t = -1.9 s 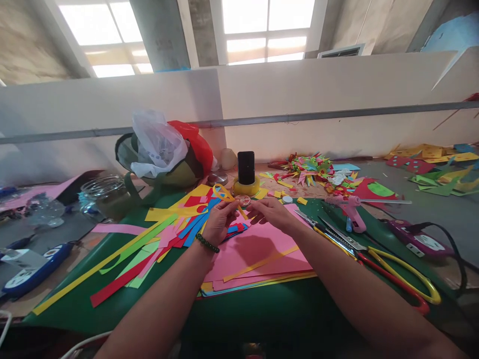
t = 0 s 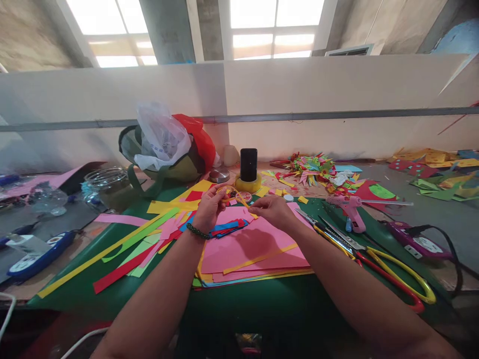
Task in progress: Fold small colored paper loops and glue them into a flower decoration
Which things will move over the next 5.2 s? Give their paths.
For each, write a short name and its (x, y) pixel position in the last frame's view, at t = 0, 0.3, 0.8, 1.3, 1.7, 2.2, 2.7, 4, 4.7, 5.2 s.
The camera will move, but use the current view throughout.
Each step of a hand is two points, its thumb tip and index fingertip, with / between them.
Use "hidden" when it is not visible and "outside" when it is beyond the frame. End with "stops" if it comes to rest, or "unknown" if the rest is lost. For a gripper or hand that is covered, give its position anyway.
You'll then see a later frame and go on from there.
yellow paper strip: (239, 197) (244, 189) (248, 202) (242, 199) (234, 191) (248, 190) (246, 191) (231, 190) stops
left hand: (231, 185)/(228, 186) (234, 186)/(236, 197) (250, 202)/(247, 205) (233, 188)/(228, 193) (221, 184)/(217, 185) (244, 202)/(246, 191) (247, 202)/(248, 192) (222, 184)/(217, 192) (243, 198)/(237, 200) (246, 201)/(239, 202)
right hand: (249, 209)/(250, 213) (257, 198)/(259, 202) (248, 200)/(252, 205) (248, 211)/(254, 215) (246, 209)/(254, 210) (255, 198)/(251, 201) (254, 199)/(252, 204) (238, 208)/(248, 209) (243, 200)/(248, 203) (241, 206)/(245, 207)

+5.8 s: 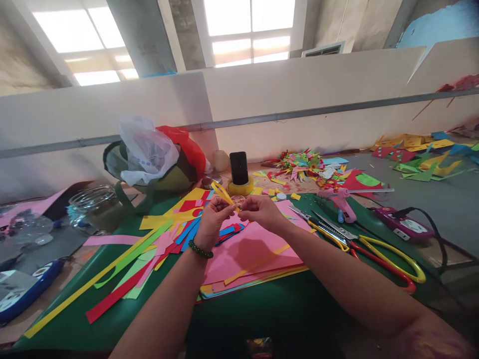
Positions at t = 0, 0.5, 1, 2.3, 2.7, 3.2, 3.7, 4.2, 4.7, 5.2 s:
yellow paper strip: (223, 193) (226, 197) (226, 198) (232, 218) (240, 233) (239, 222) (229, 237) (231, 234) (238, 235) (232, 239)
yellow utility knife: (324, 231) (324, 231) (324, 231) (324, 231) (324, 231) (324, 231) (318, 223) (292, 253) (286, 254) (284, 255)
left hand: (238, 205)/(228, 206) (238, 206)/(225, 199) (239, 207)/(225, 199) (233, 203)/(223, 202) (250, 217)/(244, 214) (249, 210)/(239, 212) (250, 216)/(245, 212) (247, 218)/(248, 210) (252, 226)/(255, 224) (251, 226)/(252, 226)
right hand: (235, 217)/(243, 212) (238, 212)/(243, 211) (236, 217)/(244, 212) (237, 206)/(243, 206) (239, 208)/(246, 201) (253, 198)/(255, 197) (325, 224)/(319, 221) (295, 268)/(282, 253) (288, 264)/(275, 252) (285, 263)/(272, 250)

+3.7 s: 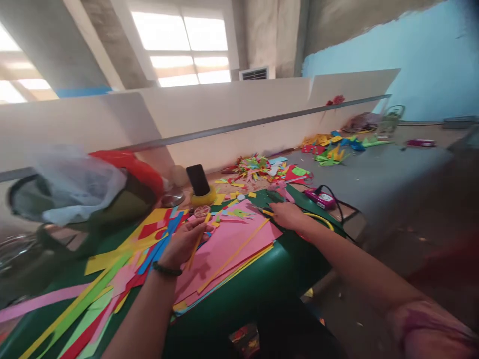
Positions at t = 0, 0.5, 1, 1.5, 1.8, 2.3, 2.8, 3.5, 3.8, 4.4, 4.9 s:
yellow paper strip: (195, 249) (195, 246) (201, 244) (197, 249) (200, 252) (200, 245) (198, 233) (202, 238) (189, 221) (204, 217) (205, 215)
yellow utility knife: (269, 213) (246, 243) (242, 245) (240, 247) (234, 246) (257, 229) (263, 225) (271, 220) stops
left hand: (211, 224)/(207, 221) (207, 226)/(209, 218) (212, 231)/(216, 230) (211, 232)/(214, 232) (215, 236)/(212, 241) (211, 234)/(214, 238) (206, 218)/(202, 221) (209, 226)/(208, 229) (193, 213)/(197, 215) (206, 221)/(206, 229) (208, 222)/(208, 228)
right hand: (274, 213)/(271, 212) (249, 253)/(242, 247) (244, 253)/(238, 248) (242, 253)/(235, 248) (237, 252)/(231, 247) (259, 234)/(256, 229) (247, 208)/(249, 206) (215, 192)/(216, 193) (193, 246)/(193, 252) (201, 216)/(209, 215) (202, 215)/(206, 207)

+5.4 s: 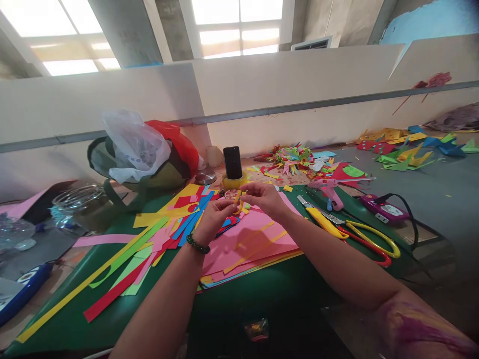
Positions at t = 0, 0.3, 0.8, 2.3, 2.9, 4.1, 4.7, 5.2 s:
left hand: (243, 206)/(241, 211) (243, 208)/(240, 213) (244, 205)/(242, 208) (237, 196)/(240, 197) (237, 199)/(235, 203) (238, 200)/(240, 205) (246, 203)/(245, 205) (234, 193)/(229, 199)
right hand: (239, 199)/(240, 192) (238, 200)/(240, 198) (238, 198)/(241, 198) (240, 193)/(245, 195) (241, 191)/(247, 192) (242, 193)/(244, 194) (244, 188)/(248, 190) (234, 197)/(239, 201)

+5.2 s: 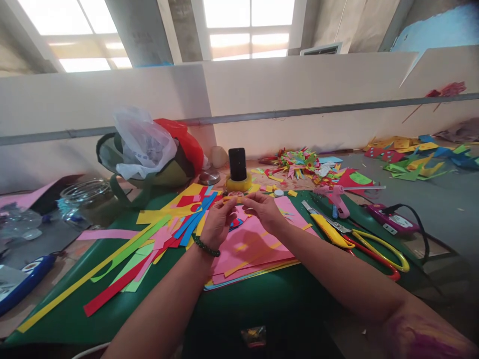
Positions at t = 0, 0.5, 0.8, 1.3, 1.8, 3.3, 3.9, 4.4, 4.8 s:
yellow paper strip: (238, 199) (237, 205) (242, 217) (242, 214) (243, 209) (248, 205) stops
left hand: (239, 195)/(233, 200) (242, 199)/(237, 203) (257, 233)/(248, 235) (249, 215)/(243, 219) (249, 215)/(242, 215) (252, 216)/(248, 218) stops
right hand: (239, 199)/(244, 202) (240, 201)/(243, 205) (247, 209)/(236, 210) (245, 207)/(249, 214) (239, 212)/(250, 215) (241, 205)/(251, 210) (240, 206)/(252, 209) (241, 205)/(249, 210) (248, 200)/(243, 196)

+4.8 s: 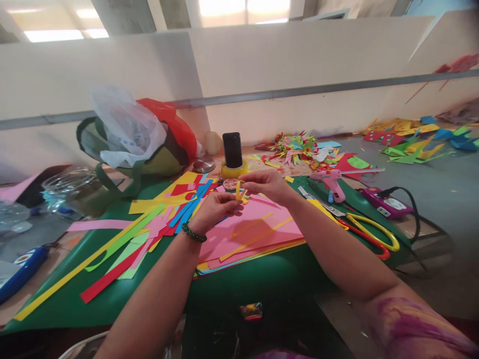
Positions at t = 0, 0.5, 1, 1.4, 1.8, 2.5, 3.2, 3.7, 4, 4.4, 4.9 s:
yellow paper strip: (239, 190) (240, 195) (241, 195) (242, 192) (242, 193) (254, 204) (257, 210) stops
short yellow paper strip: hidden hidden hidden hidden hidden hidden (243, 225) (239, 198) stops
left hand: (247, 202)/(241, 205) (241, 204)/(240, 208) (245, 206)/(240, 210) (248, 205)/(241, 209) (249, 205)/(242, 209) (248, 211)/(235, 213) (237, 230)/(242, 221) (245, 211)/(245, 209) (239, 197)/(233, 199) (240, 204)/(234, 207) (242, 202)/(239, 205)
right hand: (241, 187)/(237, 183) (241, 188)/(243, 189) (239, 183)/(240, 187) (241, 175)/(241, 184) (239, 175)/(246, 185) (246, 199)/(247, 193) (249, 179)/(251, 185) (238, 182)/(237, 185) (247, 175)/(237, 189) (247, 209)/(238, 205) (239, 202)/(242, 203)

